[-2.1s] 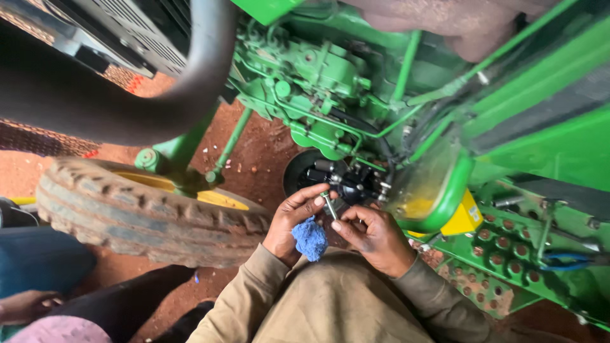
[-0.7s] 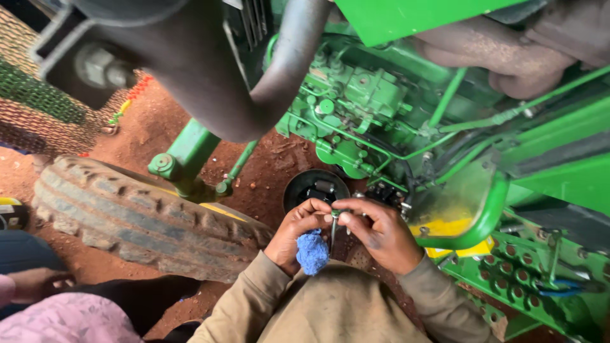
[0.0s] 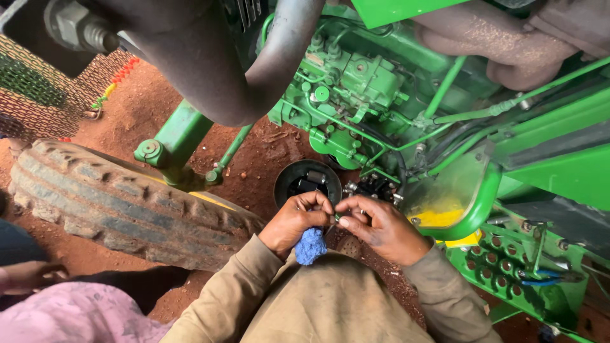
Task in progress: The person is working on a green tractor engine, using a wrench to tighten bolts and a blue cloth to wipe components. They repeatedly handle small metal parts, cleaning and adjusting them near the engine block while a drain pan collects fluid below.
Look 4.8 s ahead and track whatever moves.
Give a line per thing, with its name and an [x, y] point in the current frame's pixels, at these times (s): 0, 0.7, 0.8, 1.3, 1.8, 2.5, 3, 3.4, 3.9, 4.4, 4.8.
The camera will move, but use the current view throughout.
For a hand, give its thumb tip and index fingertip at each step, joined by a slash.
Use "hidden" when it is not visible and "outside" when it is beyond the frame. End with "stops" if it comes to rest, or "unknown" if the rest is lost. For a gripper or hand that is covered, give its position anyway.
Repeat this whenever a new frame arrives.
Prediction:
blue cloth: [310, 247] [307, 247] [309, 248] [310, 247] [311, 246] [312, 250] [355, 243] [448, 282] [429, 282] [424, 304] [429, 294]
long green-headed bolt: [335, 220] [341, 218] [344, 217] [343, 217] [346, 212] [355, 222] [459, 233] [488, 291] [438, 318] [454, 323] [478, 292]
left hand: [331, 219]/[330, 214] [329, 222]/[331, 215] [331, 221]/[332, 215] [337, 217]/[338, 213] [335, 218]/[335, 207] [344, 228]/[353, 202] [393, 231]/[394, 228] [489, 273]/[489, 269] [450, 259]/[438, 259] [456, 300]/[449, 301] [466, 292]/[454, 292]
right hand: [343, 224]/[341, 213] [358, 211]/[353, 202] [355, 213]/[349, 203] [360, 203]/[353, 203] [350, 219]/[343, 214] [356, 229]/[348, 227] [464, 238]/[453, 233] [487, 296]/[481, 297] [438, 318]/[429, 320] [453, 321]/[445, 321] [469, 289]/[462, 289]

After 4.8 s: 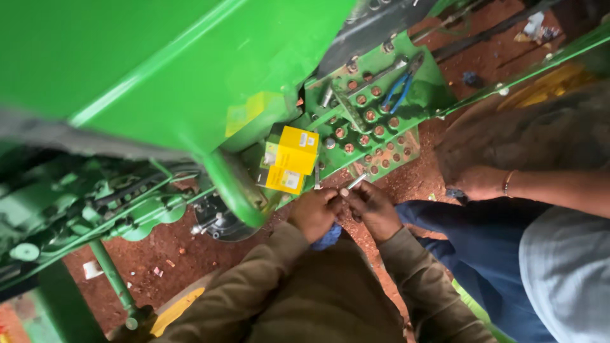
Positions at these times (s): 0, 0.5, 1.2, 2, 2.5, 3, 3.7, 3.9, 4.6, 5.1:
blue cloth: [328, 237] [279, 282] outside hidden hidden hidden hidden hidden hidden hidden
long green-headed bolt: [354, 184] [296, 219] [219, 269] [162, 232] [166, 227] [162, 232] [164, 235] [164, 235] [169, 234] [171, 236]
left hand: [344, 201]/[343, 205] [286, 243]/[292, 228] [232, 332]/[231, 310] [157, 238]/[145, 226] [150, 250]/[150, 254] [165, 233]/[169, 235] [160, 236]/[149, 232] [159, 235]/[144, 226] [163, 238]/[149, 237] [161, 229]/[160, 228]
right hand: [346, 192]/[345, 195] [301, 222]/[297, 217] [217, 255]/[221, 253] [154, 240]/[159, 230] [155, 232]/[161, 223] [151, 236]/[157, 226] [153, 240]/[158, 230] [152, 241]/[157, 232] [158, 238]/[161, 230] [163, 243]/[163, 233]

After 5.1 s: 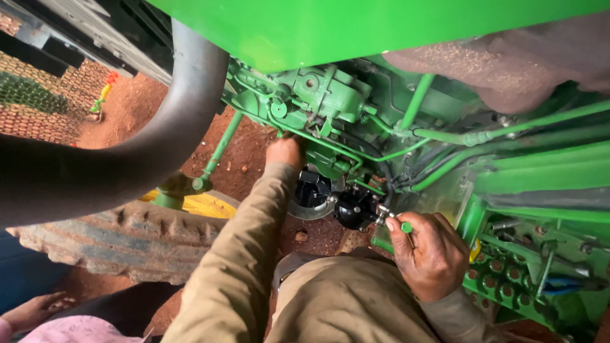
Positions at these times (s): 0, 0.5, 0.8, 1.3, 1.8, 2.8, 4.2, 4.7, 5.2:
long green-headed bolt: [405, 227] [404, 225] [403, 223] [401, 224] [399, 223] [395, 223] [439, 221] [431, 219] [428, 219]
left hand: [302, 146]/[301, 143] [294, 155]/[291, 150] [298, 162]/[290, 149] [293, 142]/[293, 132] [300, 151]/[300, 139] [302, 156]/[300, 144] [300, 141]/[296, 137] [297, 146]/[299, 139] [292, 147]/[293, 138]
right hand: [389, 218]/[404, 217] [387, 218]/[402, 217] [388, 214]/[402, 214] [384, 216]/[400, 215] [383, 215]/[398, 214] [380, 216]/[395, 215] [425, 210]/[439, 215] [417, 204]/[431, 216] [416, 207]/[431, 216]

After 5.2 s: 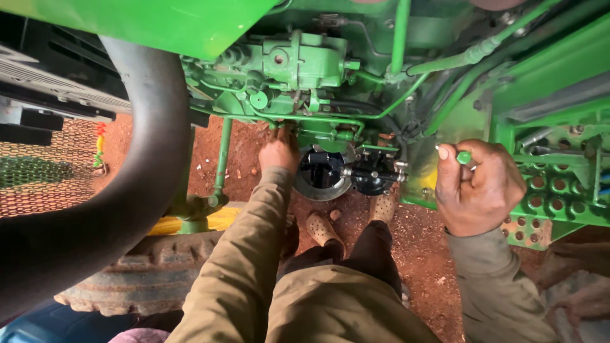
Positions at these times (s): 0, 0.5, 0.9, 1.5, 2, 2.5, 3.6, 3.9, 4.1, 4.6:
left hand: [292, 136]/[291, 126] [300, 133]/[292, 125] [296, 126]/[281, 132] [296, 119]/[284, 132] [295, 120]/[285, 131] [299, 122]/[282, 136] [296, 121]/[284, 121] [304, 130]/[288, 122] [281, 130]/[273, 136] [302, 135]/[300, 128]

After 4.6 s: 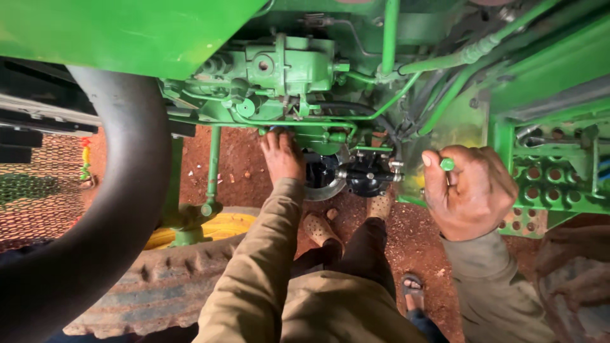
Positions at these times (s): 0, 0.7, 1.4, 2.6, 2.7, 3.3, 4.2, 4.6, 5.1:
blue cloth: [295, 152] [299, 144] hidden hidden hidden [348, 231] [377, 280] [382, 282] [384, 285]
long green-headed bolt: [447, 165] [451, 152] [442, 155] [453, 165] [455, 165] [440, 214] [440, 272] [434, 271] [433, 271]
long green-headed bolt: hidden hidden hidden [322, 129] [314, 133] [361, 190] [382, 219] stops
left hand: [294, 138]/[292, 131] [302, 165]/[305, 155] [316, 158]/[309, 156] [329, 126]/[322, 121] [322, 132]/[316, 127] [332, 188]/[340, 170] [358, 220]/[369, 196] [358, 221]/[370, 200] [361, 225]/[376, 209]
right hand: [428, 147]/[450, 149] [432, 143]/[451, 147] [425, 142]/[443, 149] [431, 160]/[449, 156] [433, 161]/[450, 157] [423, 173]/[416, 189] [402, 241]/[399, 233] stops

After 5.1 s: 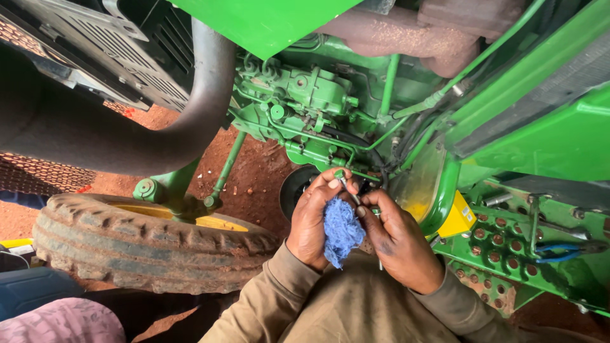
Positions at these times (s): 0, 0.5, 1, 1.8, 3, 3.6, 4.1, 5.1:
blue cloth: [341, 231] [344, 232] [347, 235] [352, 240] [356, 252] [352, 224] [363, 248] [373, 246]
long green-headed bolt: [378, 238] [378, 220] [379, 217] [392, 245] hidden [413, 265] hidden hidden
long green-headed bolt: [350, 191] [350, 190] [353, 192] [365, 195] [374, 220] [360, 176] [375, 214] [384, 210]
left hand: [335, 182]/[348, 177] [336, 185]/[348, 174] [344, 191]/[354, 184] [363, 204]/[375, 191] [365, 215]/[374, 211] [353, 185]/[357, 181] [374, 211]/[380, 212] [383, 210]/[383, 210]
right hand: [360, 211]/[359, 207] [363, 213]/[366, 206] [361, 211]/[366, 204] [372, 210]/[364, 196] [381, 244]/[382, 230] [396, 262]/[392, 257] [458, 246]/[454, 241] [463, 239]/[461, 238]

